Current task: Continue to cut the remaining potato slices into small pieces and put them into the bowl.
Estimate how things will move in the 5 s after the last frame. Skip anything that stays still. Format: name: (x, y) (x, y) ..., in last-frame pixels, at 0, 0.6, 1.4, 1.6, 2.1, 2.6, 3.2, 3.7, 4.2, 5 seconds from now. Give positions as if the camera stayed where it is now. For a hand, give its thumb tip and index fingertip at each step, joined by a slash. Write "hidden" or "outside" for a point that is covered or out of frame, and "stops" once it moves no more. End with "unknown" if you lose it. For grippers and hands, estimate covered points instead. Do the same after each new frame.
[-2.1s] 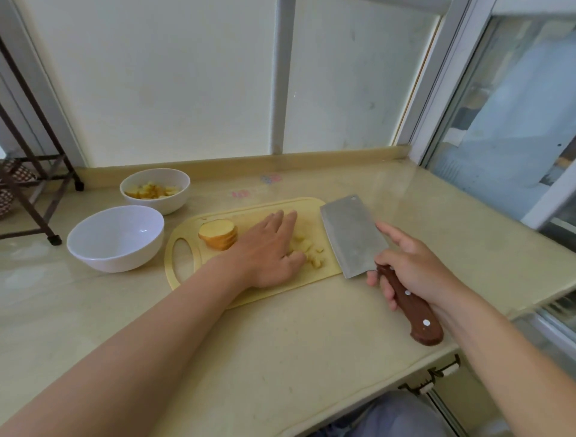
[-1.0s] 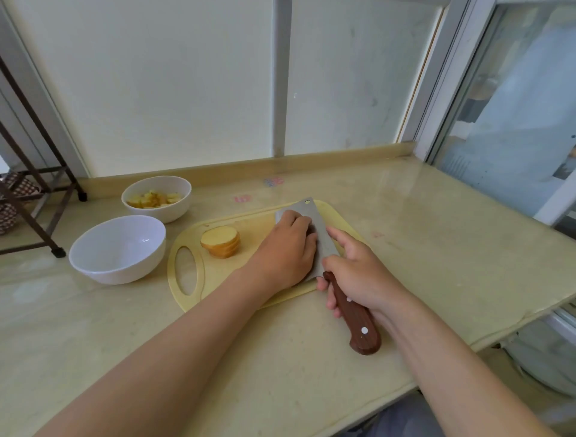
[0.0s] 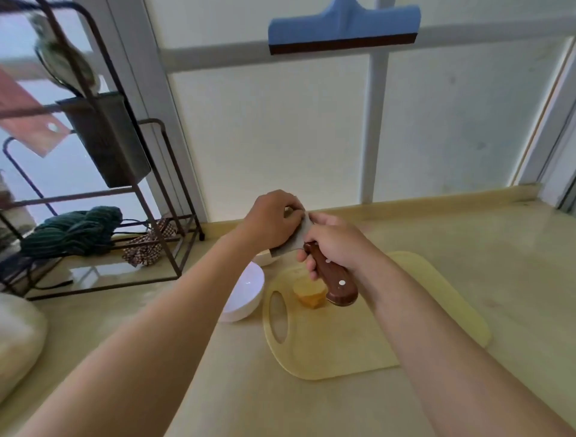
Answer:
cleaver with brown wooden handle: (300, 238) (313, 220) (398, 264) (428, 272) (496, 302) (505, 330) (441, 321) (446, 320) (374, 271) (305, 239)
bunch of diced potato: (288, 212) (260, 243) hidden hidden hidden hidden hidden hidden hidden hidden
few small potato bits: hidden hidden hidden (448, 329) (448, 329) (448, 329) (422, 317) (429, 314) hidden hidden
left hand: (296, 211)/(302, 214) (254, 210)/(263, 210) (343, 243)/(394, 258) (363, 258)/(401, 274) (394, 311)/(407, 291) (401, 322)/(398, 320) (405, 322)/(418, 315) (412, 307)/(423, 306) (364, 257)/(355, 263) (247, 236)/(259, 231)
right hand: (308, 240)/(293, 226) (331, 219)/(324, 216) (425, 279)/(409, 242) (456, 289)/(438, 252) (531, 325)/(505, 270) (538, 356)/(503, 295) (470, 346)/(447, 290) (471, 339)/(451, 289) (386, 279)/(371, 247) (325, 243)/(308, 224)

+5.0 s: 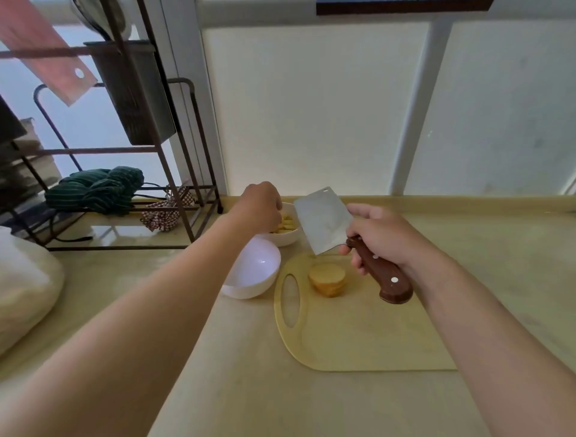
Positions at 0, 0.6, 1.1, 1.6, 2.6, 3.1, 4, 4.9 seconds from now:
cleaver with brown wooden handle: (328, 224) (392, 244) (401, 257) (434, 257) (446, 270) (441, 274) (448, 288) (441, 278)
round potato slice: (327, 273) (334, 275) (340, 276) (419, 287) (428, 320) (429, 311) (434, 319) (432, 315)
left hand: (267, 214)/(280, 211) (345, 281)/(342, 246) (341, 291)/(342, 265) (429, 298)/(410, 296) (423, 332)/(428, 312) (436, 327)/(420, 306) (434, 318)/(436, 316) (423, 318)/(418, 324)
right hand: (350, 231)/(333, 208) (419, 259)/(400, 223) (430, 269)/(406, 231) (465, 269)/(437, 225) (471, 280)/(443, 226) (464, 283)/(435, 230) (483, 295)/(479, 293) (468, 285)/(432, 228)

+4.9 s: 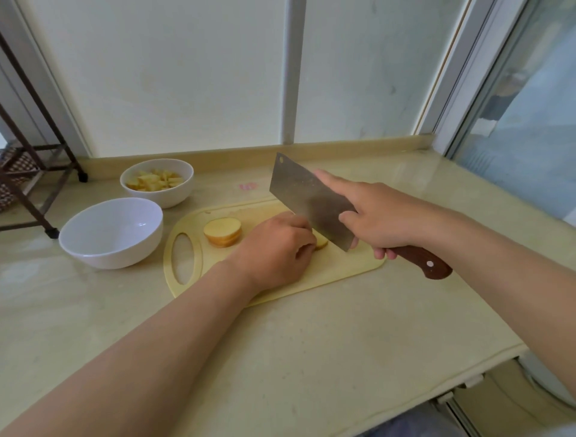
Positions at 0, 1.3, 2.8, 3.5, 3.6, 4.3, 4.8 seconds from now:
cleaver with brown wooden handle: (322, 205) (317, 207) (314, 222) (353, 196) (362, 202) (332, 219) (331, 214)
round potato slice: (319, 240) (312, 242) (307, 247) (307, 233) stops
left hand: (312, 244)/(309, 252) (302, 244)/(299, 251) (299, 242)/(300, 246) (299, 243)/(296, 241) (300, 244)/(298, 229) (307, 239)/(304, 212) (316, 242)/(307, 218)
right hand: (343, 207)/(309, 160) (342, 210)/(310, 161) (342, 223)/(299, 174) (373, 204)/(354, 151) (379, 209)/(363, 158) (355, 221)/(326, 174) (355, 216)/(324, 174)

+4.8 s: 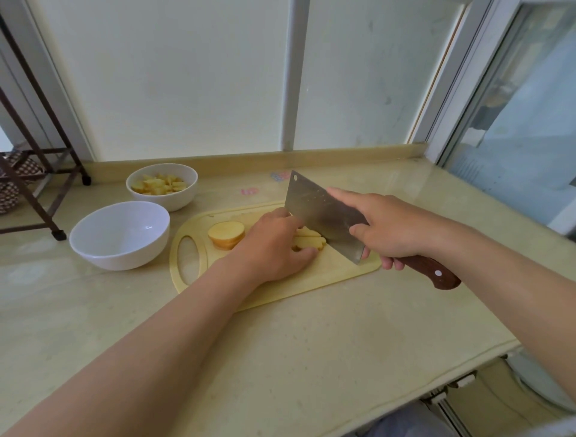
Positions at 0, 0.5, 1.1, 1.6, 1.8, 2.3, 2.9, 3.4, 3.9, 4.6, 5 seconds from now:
cleaver with brown wooden handle: (331, 219) (337, 206) (350, 196) (361, 217) (349, 216) (334, 190) (343, 181) (342, 182) (338, 187) (341, 218) (329, 217)
thin potato strip: hidden hidden (340, 235) (340, 236) (332, 236) (330, 239) (336, 240) (318, 248) (318, 248) hidden hidden
left hand: (317, 246)/(308, 223) (316, 238)/(303, 224) (279, 193)/(299, 195) (308, 230)/(311, 217) (307, 232)/(308, 219) (320, 242)/(322, 227) (336, 237)/(331, 236) (313, 239)/(313, 235) (304, 252)/(307, 232) (312, 254)/(310, 239) (316, 251)/(302, 251)
right hand: (354, 220)/(325, 180) (359, 210)/(335, 163) (365, 213)/(360, 172) (385, 225)/(363, 183) (373, 224)/(349, 183) (346, 203)/(340, 172) (358, 195)/(349, 170) (355, 195)/(347, 170) (352, 199)/(344, 171) (366, 223)/(336, 179) (358, 224)/(321, 180)

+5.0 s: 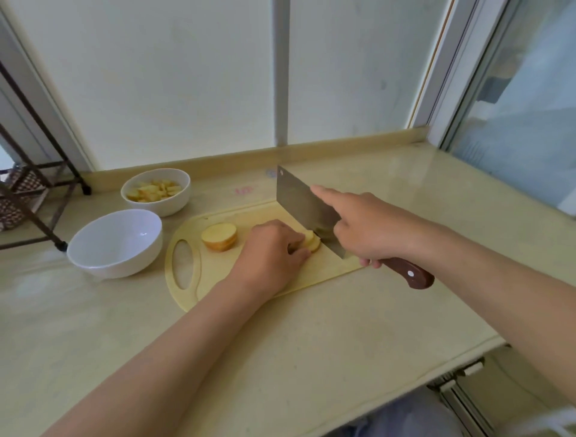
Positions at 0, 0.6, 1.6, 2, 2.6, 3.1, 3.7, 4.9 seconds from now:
cleaver with brown wooden handle: (318, 214) (324, 215) (333, 232) (298, 206) (314, 216) (311, 229) (305, 207) (350, 206)
round potato slice: (307, 241) (310, 239) (305, 246) (300, 245) (297, 249) (291, 249) (295, 252) (291, 243)
left hand: (308, 249)/(294, 249) (307, 245)/(314, 241) (306, 249)/(307, 250) (302, 253)/(295, 253) (300, 250)/(295, 255) (297, 252)/(298, 252) (294, 252)/(294, 253) (294, 251)/(292, 251)
right hand: (347, 220)/(308, 177) (353, 220)/(321, 176) (364, 233)/(324, 188) (326, 215)/(293, 170) (345, 222)/(308, 177) (336, 237)/(304, 190) (335, 214)/(301, 165) (371, 220)/(362, 186)

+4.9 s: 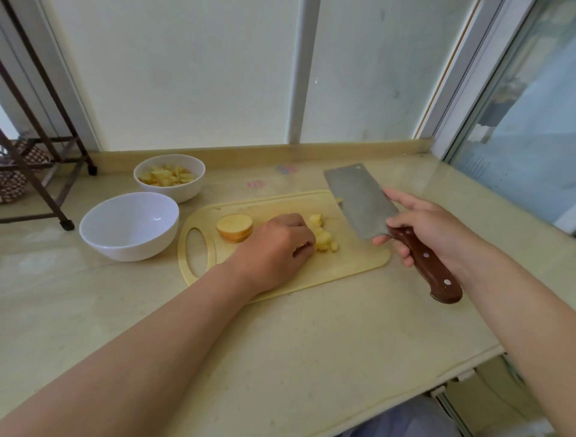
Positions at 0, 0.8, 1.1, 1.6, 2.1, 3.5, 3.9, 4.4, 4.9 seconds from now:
cleaver with brown wooden handle: (367, 206) (355, 220) (317, 206) (367, 196) (360, 197) (340, 236) (340, 238) (338, 239) (343, 226)
round potato slice: (320, 236) (322, 237) (322, 237) (322, 237) (322, 237) (323, 232) (321, 233) (323, 235) (331, 215)
left hand: (311, 247)/(308, 247) (316, 233)/(306, 204) (271, 177)/(306, 192) (267, 177)/(301, 192) (279, 177)/(319, 200) (320, 245)/(314, 221) (305, 243)/(304, 232) (305, 241)/(307, 239) (273, 203)/(291, 191)
right hand: (389, 221)/(380, 188) (379, 235)/(367, 202) (343, 229)/(327, 194) (388, 219)/(372, 188) (382, 220)/(370, 190) (363, 248)/(347, 211) (363, 250)/(349, 213) (362, 250)/(346, 212) (368, 238)/(354, 209)

